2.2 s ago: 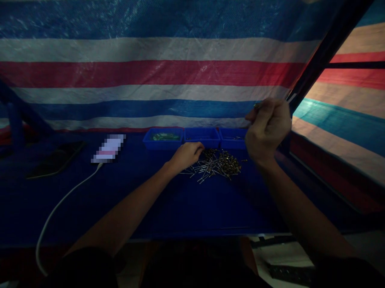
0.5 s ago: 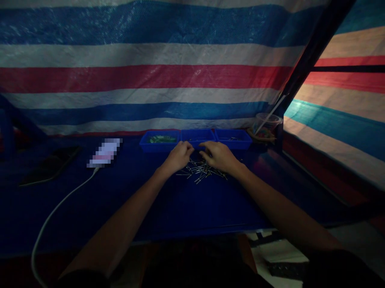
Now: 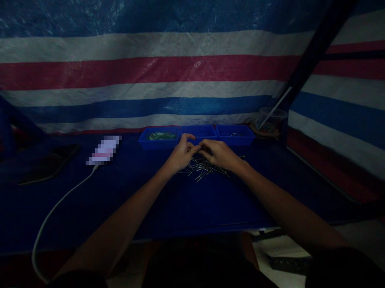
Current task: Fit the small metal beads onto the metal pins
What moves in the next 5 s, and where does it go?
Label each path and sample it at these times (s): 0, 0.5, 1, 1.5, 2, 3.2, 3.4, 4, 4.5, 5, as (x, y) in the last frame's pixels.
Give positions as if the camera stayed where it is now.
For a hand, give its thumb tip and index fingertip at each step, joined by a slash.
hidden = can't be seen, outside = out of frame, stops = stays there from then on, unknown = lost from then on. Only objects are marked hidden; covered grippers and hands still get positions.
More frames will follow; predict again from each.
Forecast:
metal pin with bead: (199, 145) (243, 87) hidden hidden hidden hidden hidden hidden hidden hidden
left hand: (199, 147)/(195, 140) (203, 156)/(204, 157) (198, 158)/(202, 157) (200, 157)/(199, 157) (198, 156)/(198, 158) (197, 163)/(199, 162) (198, 164)/(200, 164) (198, 166)/(199, 168) (197, 156)/(198, 152) (200, 153)/(200, 148)
right hand: (200, 152)/(199, 150) (239, 96)/(239, 90) (206, 153)/(201, 148) (207, 155)/(202, 154) (207, 157)/(205, 156) (204, 154)/(203, 157) (205, 153)/(204, 157) (204, 155)/(203, 159) (202, 150)/(202, 155) (204, 148)/(205, 151)

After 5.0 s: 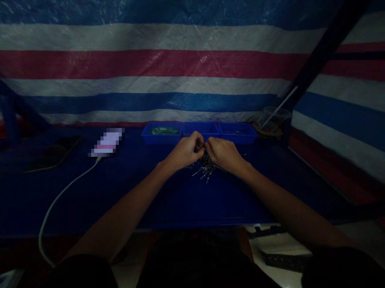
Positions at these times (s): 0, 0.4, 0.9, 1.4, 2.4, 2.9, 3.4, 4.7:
metal pin with bead: (205, 144) (213, 136) (234, 93) hidden hidden hidden hidden hidden
left hand: (203, 149)/(203, 145) (202, 149)/(203, 145) (202, 159)/(201, 159) (198, 137)/(198, 147) (199, 139)/(202, 142) (204, 140)/(204, 148) (209, 163)/(212, 165) (200, 136)/(196, 145)
right hand: (206, 145)/(207, 148) (214, 134)/(216, 142) (233, 99)/(231, 98) (202, 145)/(200, 142) (205, 140)/(205, 143) (208, 138)/(209, 141) (294, 74)/(272, 82) (201, 140)/(202, 150)

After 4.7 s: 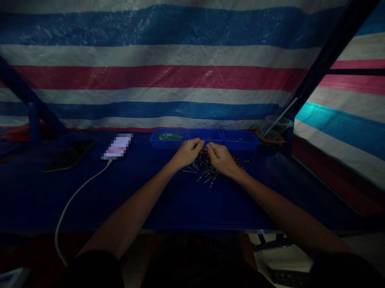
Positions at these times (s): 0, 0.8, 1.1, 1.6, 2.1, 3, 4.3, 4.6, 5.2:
metal pin with bead: hidden hidden hidden (203, 154) (200, 155) (230, 103) hidden hidden hidden
metal pin with bead: hidden hidden hidden hidden hidden hidden (204, 148) (202, 145) (232, 108)
left hand: (204, 142)/(201, 151) (195, 143)/(196, 150) (180, 165)/(181, 164) (202, 154)/(198, 162) (201, 151)/(197, 160) (194, 152)/(194, 152) (204, 151)/(204, 148) (200, 145)/(200, 151) (207, 153)/(206, 155)
right hand: (205, 146)/(207, 155) (212, 135)/(212, 139) (216, 123)/(220, 116) (203, 160)/(204, 159) (200, 160)/(201, 159) (224, 109)/(225, 103) (205, 147)/(208, 156) (204, 148)/(202, 147) (226, 113)/(224, 110)

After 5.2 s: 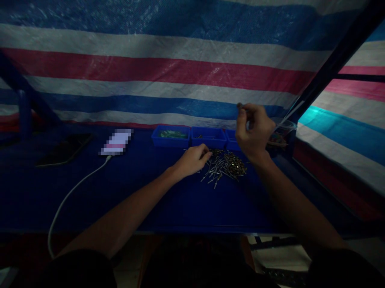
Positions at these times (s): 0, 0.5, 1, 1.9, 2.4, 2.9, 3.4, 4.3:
metal pin with bead: hidden hidden (212, 153) (226, 132) hidden hidden hidden hidden
left hand: (211, 153)/(210, 155) (208, 160)/(210, 161) (211, 157)/(212, 156) (215, 159)/(210, 169) (192, 145)/(190, 137) (180, 152)/(190, 146) (181, 122)/(182, 127) (194, 141)/(194, 136)
right hand: (235, 112)/(232, 109) (219, 154)/(212, 152) (216, 154)/(213, 151) (226, 133)/(223, 135) (218, 151)/(215, 149) (221, 157)/(216, 153) (218, 154)/(214, 152) (221, 150)/(221, 139)

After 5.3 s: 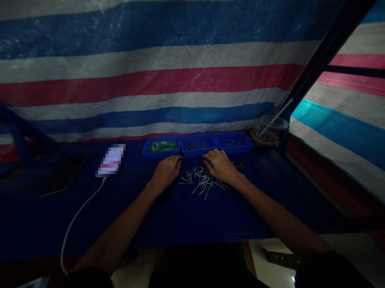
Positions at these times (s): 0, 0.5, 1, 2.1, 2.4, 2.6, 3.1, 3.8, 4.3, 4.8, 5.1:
left hand: (180, 161)/(182, 158) (178, 164)/(179, 164) (189, 169)/(189, 161) (196, 164)/(197, 164) (196, 159)/(198, 163) (198, 158)/(201, 163) (200, 162)/(201, 163) (198, 154)/(203, 158) (206, 163)/(210, 163) (202, 149)/(201, 157) (203, 154)/(204, 162)
right hand: (204, 162)/(201, 160) (206, 162)/(204, 159) (197, 171)/(197, 169) (201, 165)/(200, 158) (200, 165)/(200, 162) (207, 156)/(206, 158) (205, 151)/(206, 146) (205, 155)/(206, 158) (208, 143)/(212, 139) (203, 158)/(202, 155) (210, 151)/(210, 155)

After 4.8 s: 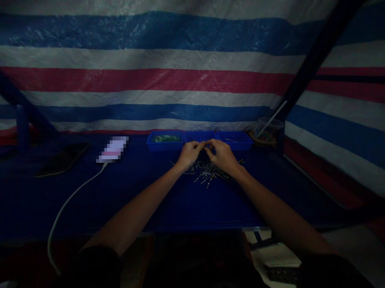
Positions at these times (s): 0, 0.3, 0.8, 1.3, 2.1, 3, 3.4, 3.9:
metal pin with bead: hidden hidden hidden (205, 143) (218, 122) hidden hidden hidden
metal pin with bead: hidden hidden hidden hidden hidden (210, 146) (231, 127) hidden
left hand: (205, 141)/(204, 150) (206, 146)/(206, 155) (213, 159)/(211, 159) (202, 149)/(203, 144) (212, 157)/(213, 155) (209, 150)/(210, 149) (210, 151)/(210, 155) (211, 160)/(216, 160)
right hand: (206, 149)/(205, 147) (214, 140)/(214, 145) (210, 137)/(214, 132) (207, 147)/(203, 146) (222, 122)/(221, 122) (213, 151)/(210, 151) (233, 128)/(229, 129) (217, 135)/(213, 131)

